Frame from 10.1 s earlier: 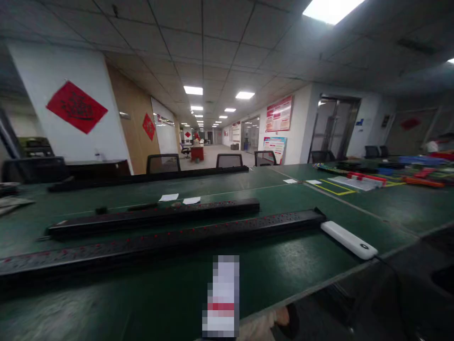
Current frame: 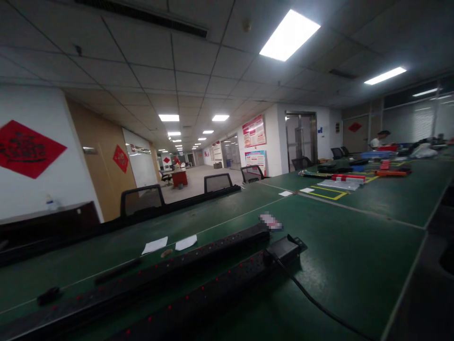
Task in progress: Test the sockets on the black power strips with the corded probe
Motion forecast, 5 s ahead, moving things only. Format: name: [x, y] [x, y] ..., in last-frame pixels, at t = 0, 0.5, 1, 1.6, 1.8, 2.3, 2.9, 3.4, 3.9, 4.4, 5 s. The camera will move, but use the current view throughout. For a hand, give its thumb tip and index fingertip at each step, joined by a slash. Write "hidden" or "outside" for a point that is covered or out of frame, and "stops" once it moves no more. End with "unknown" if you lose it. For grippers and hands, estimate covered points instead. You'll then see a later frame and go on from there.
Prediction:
long black power strip: [184, 313] [184, 313] [184, 313] [152, 330] [158, 338] outside outside outside outside outside outside
black corded test plug: [270, 255] [270, 255] [270, 255] [270, 247] [278, 231] [278, 277] [277, 286] [254, 304] [250, 291] [257, 304] [274, 286]

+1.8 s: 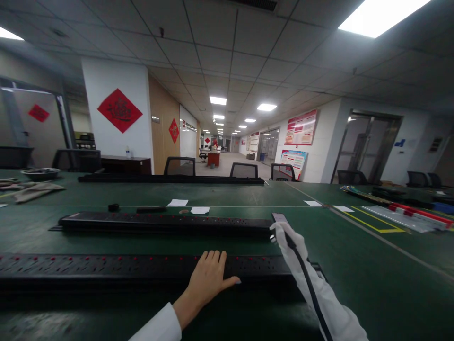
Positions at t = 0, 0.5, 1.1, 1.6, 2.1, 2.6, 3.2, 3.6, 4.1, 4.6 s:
long black power strip: [160, 269] [153, 284] [158, 283] [136, 298] [130, 299] [143, 293] [147, 293] [141, 294] [148, 293] [147, 294]
black corded test plug: [283, 235] [267, 276] [264, 285] [236, 286] [237, 275] [239, 288] [261, 283] [260, 277] [260, 274] [244, 280]
left hand: [239, 279]/[226, 254] [238, 297]/[226, 264] [141, 282]/[141, 263] [91, 298]/[98, 282] [209, 288]/[212, 259] [212, 301]/[207, 263] [237, 313]/[225, 269] [234, 310]/[224, 269] [230, 303]/[224, 267] [232, 303]/[224, 268]
right hand: [278, 231]/[273, 233] [256, 267]/[257, 270] [254, 272]/[258, 276] [227, 272]/[231, 276] [224, 271]/[229, 275] [225, 270]/[229, 273] [244, 271]/[247, 275] [241, 267]/[248, 274] [241, 261]/[240, 267] [229, 269]/[234, 272]

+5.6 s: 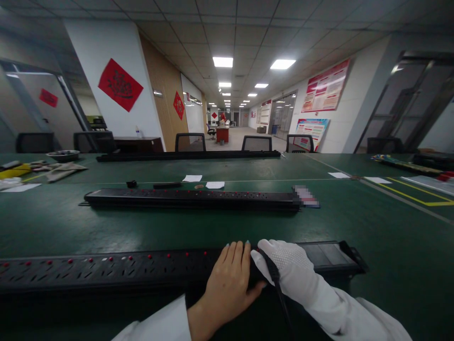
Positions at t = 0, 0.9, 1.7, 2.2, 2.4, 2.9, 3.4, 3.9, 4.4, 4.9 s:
long black power strip: [172, 268] [172, 268] [172, 268] [172, 268] [172, 268] [176, 269] [187, 266] [184, 259] [190, 256] [190, 256]
black corded test plug: [270, 265] [270, 265] [270, 266] [270, 266] [270, 266] [276, 266] [301, 251] [298, 245] [300, 245] [299, 238]
left hand: [262, 280]/[251, 245] [261, 280]/[252, 242] [261, 278]/[250, 239] [259, 279]/[258, 240] [260, 278]/[259, 240] [254, 280]/[246, 239] [250, 279]/[235, 239] [252, 272]/[233, 238] stops
right hand: [258, 251]/[264, 252] [259, 251]/[264, 252] [258, 252]/[265, 254] [258, 253]/[262, 250] [258, 253]/[261, 250] [265, 256]/[270, 254] [287, 247]/[295, 255] [286, 238]/[292, 244] [288, 238]/[293, 244] [287, 229]/[283, 228]

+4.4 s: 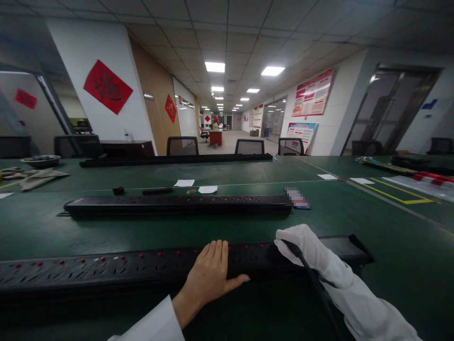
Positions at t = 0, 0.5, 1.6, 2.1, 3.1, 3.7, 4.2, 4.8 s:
black corded test plug: [291, 248] [290, 241] [274, 259] [275, 258] [275, 258] [275, 256] [291, 241] [265, 248]
right hand: [279, 242]/[285, 247] [278, 233]/[275, 231] [264, 248]/[267, 249] [263, 247]/[268, 248] [263, 248]/[266, 248] [263, 246]/[265, 247] [282, 230]/[274, 233] [255, 241]/[252, 243]

